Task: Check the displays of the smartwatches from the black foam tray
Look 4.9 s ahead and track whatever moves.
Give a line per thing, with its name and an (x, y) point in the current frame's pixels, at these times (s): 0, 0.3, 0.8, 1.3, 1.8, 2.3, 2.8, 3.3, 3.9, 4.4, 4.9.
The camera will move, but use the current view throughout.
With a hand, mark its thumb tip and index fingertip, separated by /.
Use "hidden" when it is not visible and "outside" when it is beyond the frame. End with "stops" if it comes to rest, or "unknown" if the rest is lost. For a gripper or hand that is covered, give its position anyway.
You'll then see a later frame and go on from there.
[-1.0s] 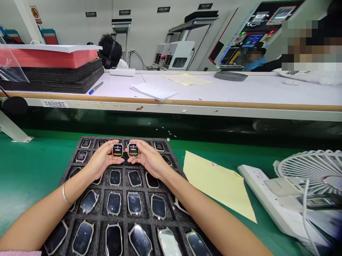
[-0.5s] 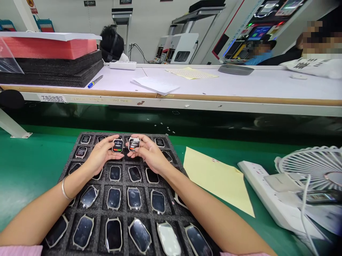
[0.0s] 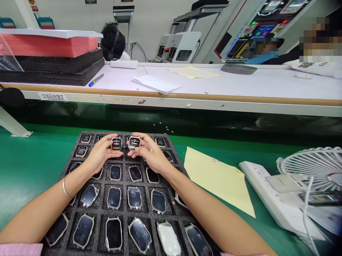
silver smartwatch: (134, 143) (135, 143) (135, 142) (137, 142) (135, 143) (135, 146) (130, 154) stops
silver smartwatch: hidden hidden hidden hidden hidden hidden (148, 156) (153, 156) (61, 162) (69, 156) (109, 135)
silver smartwatch: (168, 156) (168, 156) (168, 156) (168, 156) (168, 156) (168, 156) (168, 156) (165, 156) (170, 158) (165, 142) (128, 141)
black foam tray: (125, 190) (125, 190) (125, 190) (125, 190) (125, 190) (125, 190) (125, 190) (125, 190) (123, 188) (125, 178) (127, 177)
left hand: (113, 141)/(117, 135) (113, 142)/(117, 135) (113, 141)/(117, 135) (113, 141)/(117, 135) (121, 148)/(118, 136) (120, 157)/(119, 146) (129, 152)/(130, 144) (154, 160)/(152, 154) (74, 161)/(71, 159) (79, 155)/(74, 152) (117, 139)/(114, 133)
right hand: (134, 149)/(132, 135) (134, 149)/(132, 136) (134, 148)/(133, 136) (134, 144)/(134, 137) (136, 146)/(134, 137) (132, 154)/(131, 141) (152, 136)/(150, 131) (162, 157)/(163, 156) (166, 154)/(166, 156) (162, 139)/(166, 141) (130, 136)/(127, 134)

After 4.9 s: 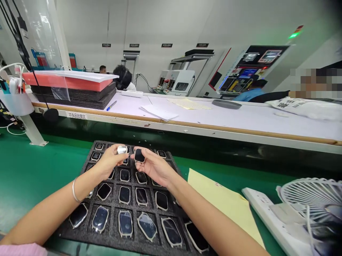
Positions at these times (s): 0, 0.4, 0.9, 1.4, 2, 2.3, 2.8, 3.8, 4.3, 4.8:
silver smartwatch: (122, 149) (130, 161) (135, 167) (135, 169) (131, 164) (133, 166) (120, 154) (125, 158) (125, 157) (133, 164)
silver smartwatch: (139, 155) (148, 162) (147, 166) (147, 166) (153, 162) (151, 163) (148, 167) (147, 168) (146, 162) (155, 160)
clear screen protective film: hidden hidden hidden hidden (139, 167) (138, 167) (136, 166) (133, 163) (133, 162) (140, 164)
left hand: (128, 153)/(126, 148) (128, 157)/(130, 155) (135, 161)/(136, 161) (137, 165)/(137, 163) (134, 162)/(134, 159) (138, 169)/(136, 162) (124, 155)/(121, 150) (131, 159)/(126, 157) (133, 164)/(125, 152) (136, 166)/(134, 159)
right hand: (140, 152)/(137, 151) (137, 161)/(137, 160) (136, 165)/(131, 161) (137, 166)/(132, 163) (141, 162)/(141, 164) (141, 163)/(138, 161) (140, 167)/(138, 168) (139, 164)/(135, 166) (135, 161)/(135, 165) (142, 160)/(143, 163)

